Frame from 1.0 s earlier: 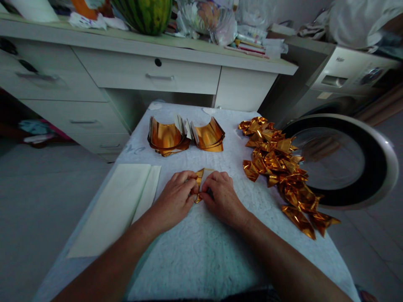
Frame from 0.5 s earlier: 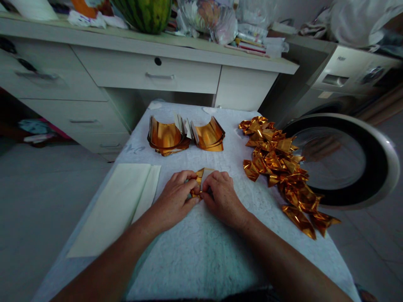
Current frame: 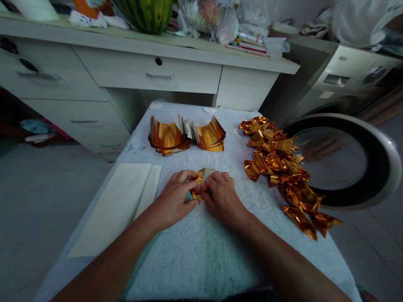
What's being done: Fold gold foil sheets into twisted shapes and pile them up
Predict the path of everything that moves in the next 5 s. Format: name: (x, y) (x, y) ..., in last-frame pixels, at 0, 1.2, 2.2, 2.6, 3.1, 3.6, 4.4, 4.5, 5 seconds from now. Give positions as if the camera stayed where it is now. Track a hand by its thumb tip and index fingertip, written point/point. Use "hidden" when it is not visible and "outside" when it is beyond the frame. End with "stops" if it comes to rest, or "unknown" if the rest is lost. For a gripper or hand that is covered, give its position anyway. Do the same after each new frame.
left hand: (196, 198)/(200, 195) (197, 198)/(201, 195) (194, 199)/(201, 196) (199, 192)/(202, 196) (195, 186)/(198, 187) (187, 189)/(187, 189) (189, 178)/(190, 173) (190, 179)/(190, 174) (181, 179)/(193, 176)
right hand: (205, 192)/(204, 193) (211, 192)/(204, 172) (217, 186)/(210, 172) (208, 177)/(201, 169) (207, 181)/(206, 179) (210, 182)/(209, 183) (216, 177)/(218, 179) (216, 178)/(217, 179) (215, 187)/(210, 186)

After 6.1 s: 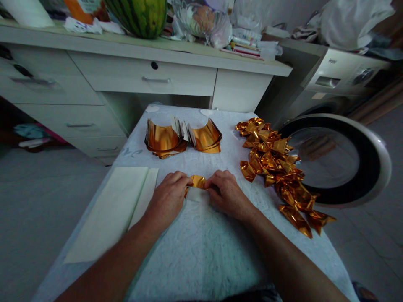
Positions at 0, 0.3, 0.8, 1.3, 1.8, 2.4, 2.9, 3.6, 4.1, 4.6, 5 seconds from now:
left hand: (184, 187)/(194, 187) (187, 190)/(201, 190) (197, 201)/(203, 191) (198, 200)/(203, 194) (197, 201)/(198, 201) (201, 197)/(200, 200) stops
right hand: (213, 190)/(205, 191) (212, 199)/(205, 191) (208, 203)/(204, 192) (208, 203)/(205, 193) (216, 196)/(207, 193) (210, 192)/(206, 192) stops

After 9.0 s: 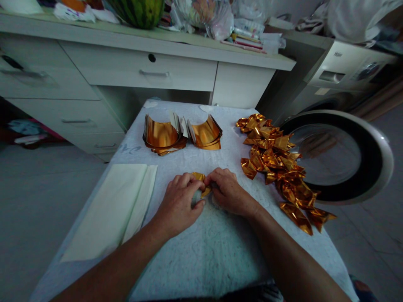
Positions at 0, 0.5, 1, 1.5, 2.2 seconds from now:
left hand: (199, 199)/(203, 191) (198, 199)/(206, 192) (199, 198)/(203, 200) (193, 201)/(199, 201) (200, 198)/(205, 198)
right hand: (218, 189)/(206, 188) (209, 193)/(206, 189) (208, 189)/(207, 190) (203, 197)/(207, 190) (207, 195)/(206, 191)

